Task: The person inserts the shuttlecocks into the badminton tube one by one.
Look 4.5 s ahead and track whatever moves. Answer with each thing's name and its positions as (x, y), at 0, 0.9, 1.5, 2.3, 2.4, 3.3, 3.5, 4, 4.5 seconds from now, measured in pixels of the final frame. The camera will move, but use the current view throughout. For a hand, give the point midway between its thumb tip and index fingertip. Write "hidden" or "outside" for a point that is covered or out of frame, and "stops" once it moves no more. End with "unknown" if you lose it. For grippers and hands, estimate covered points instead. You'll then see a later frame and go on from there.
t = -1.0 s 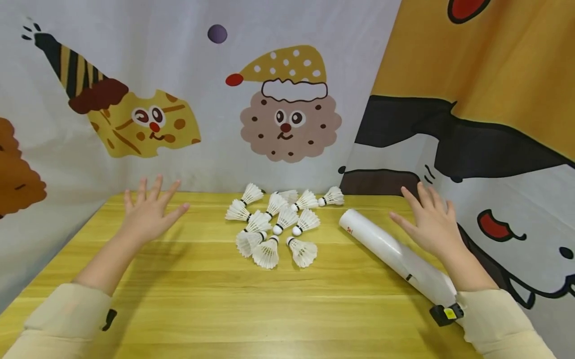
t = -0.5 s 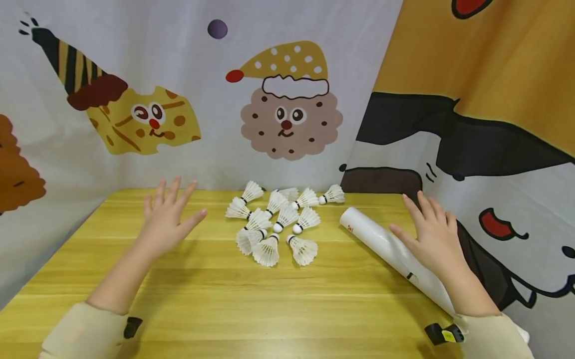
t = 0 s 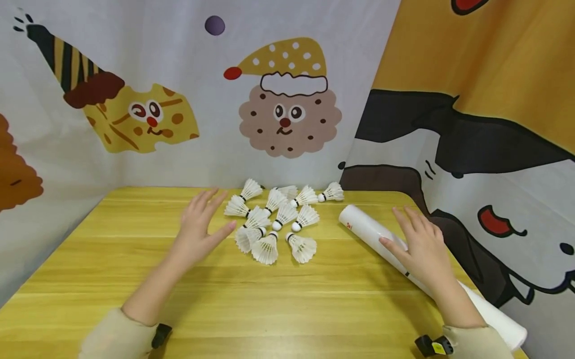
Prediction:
white badminton tube: (419, 270) (419, 270) (419, 270) (421, 269) (421, 269) (421, 264) (418, 263) (416, 257) (409, 254)
white feather shuttlecock: (266, 248) (266, 248) (266, 248) (268, 249) (267, 250) (257, 243) (256, 238) (255, 231) (254, 228)
left hand: (232, 209) (260, 237) (261, 242) (263, 246) (263, 246) (255, 232) (252, 227) (247, 218) (244, 215)
right hand: (390, 224) (383, 240) (384, 246) unknown

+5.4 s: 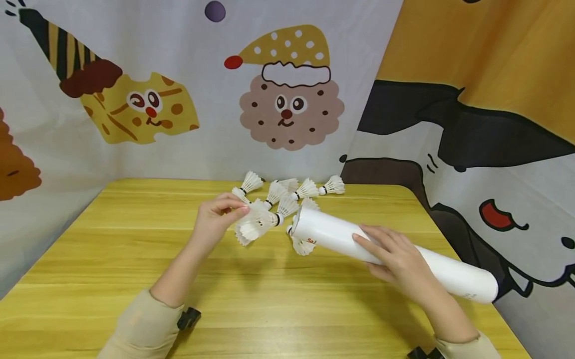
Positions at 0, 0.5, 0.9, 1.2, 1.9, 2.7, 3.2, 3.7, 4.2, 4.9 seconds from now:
white badminton tube: (395, 256) (390, 255) (386, 255) (383, 255) (377, 256) stops
white feather shuttlecock: (261, 222) (270, 227) (276, 228) (278, 229) (281, 232) (285, 232) hidden hidden hidden hidden
left hand: (249, 209) (261, 214) (268, 216) (272, 216) (285, 221) (292, 227) (295, 224) (294, 221) (293, 220) (281, 209)

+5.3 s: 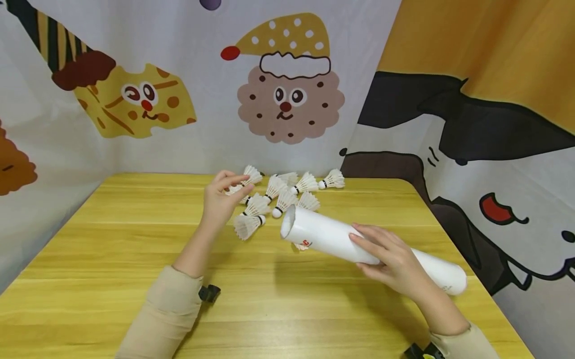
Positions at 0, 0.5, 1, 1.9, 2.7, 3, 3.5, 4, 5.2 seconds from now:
white feather shuttlecock: (237, 192) (237, 192) (237, 192) (240, 192) (250, 183) (257, 185) (266, 200) (278, 209) (289, 218)
left hand: (252, 183) (233, 180) (231, 185) (229, 193) (236, 187) (244, 190) (248, 204) (265, 216) (290, 231)

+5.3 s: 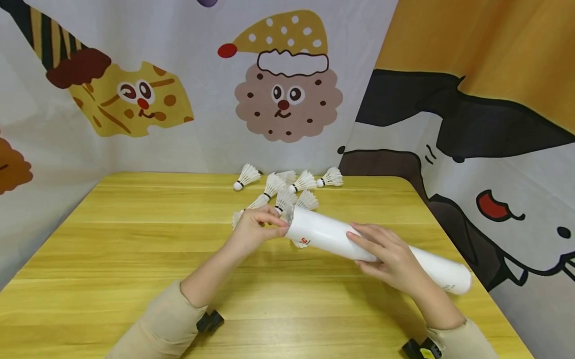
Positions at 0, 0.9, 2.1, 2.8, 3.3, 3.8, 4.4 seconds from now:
white feather shuttlecock: (237, 219) (237, 219) (237, 219) (237, 219) (248, 225) (248, 225) (248, 229)
left hand: (289, 230) (290, 235) (245, 199) (236, 209) (240, 213) (241, 214) (246, 214)

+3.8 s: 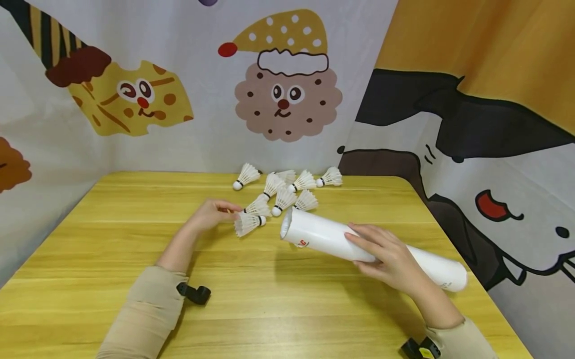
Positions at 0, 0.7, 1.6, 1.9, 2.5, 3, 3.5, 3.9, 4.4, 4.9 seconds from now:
white feather shuttlecock: (248, 223) (248, 227) (265, 215) (271, 216) (282, 228) (282, 229) (282, 232) hidden hidden hidden
left hand: (241, 214) (245, 213) (256, 201) (260, 202) (276, 211) (284, 218) (288, 225) (289, 227) (283, 211) (266, 199)

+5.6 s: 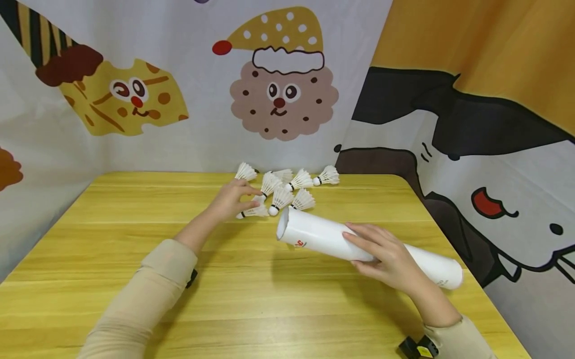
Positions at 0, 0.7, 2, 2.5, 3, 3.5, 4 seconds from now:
white feather shuttlecock: (255, 208) (253, 209) (248, 184) (244, 183) (256, 196) hidden (286, 216)
left hand: (262, 200) (260, 201) (246, 191) (246, 191) (252, 202) (268, 212) (281, 219)

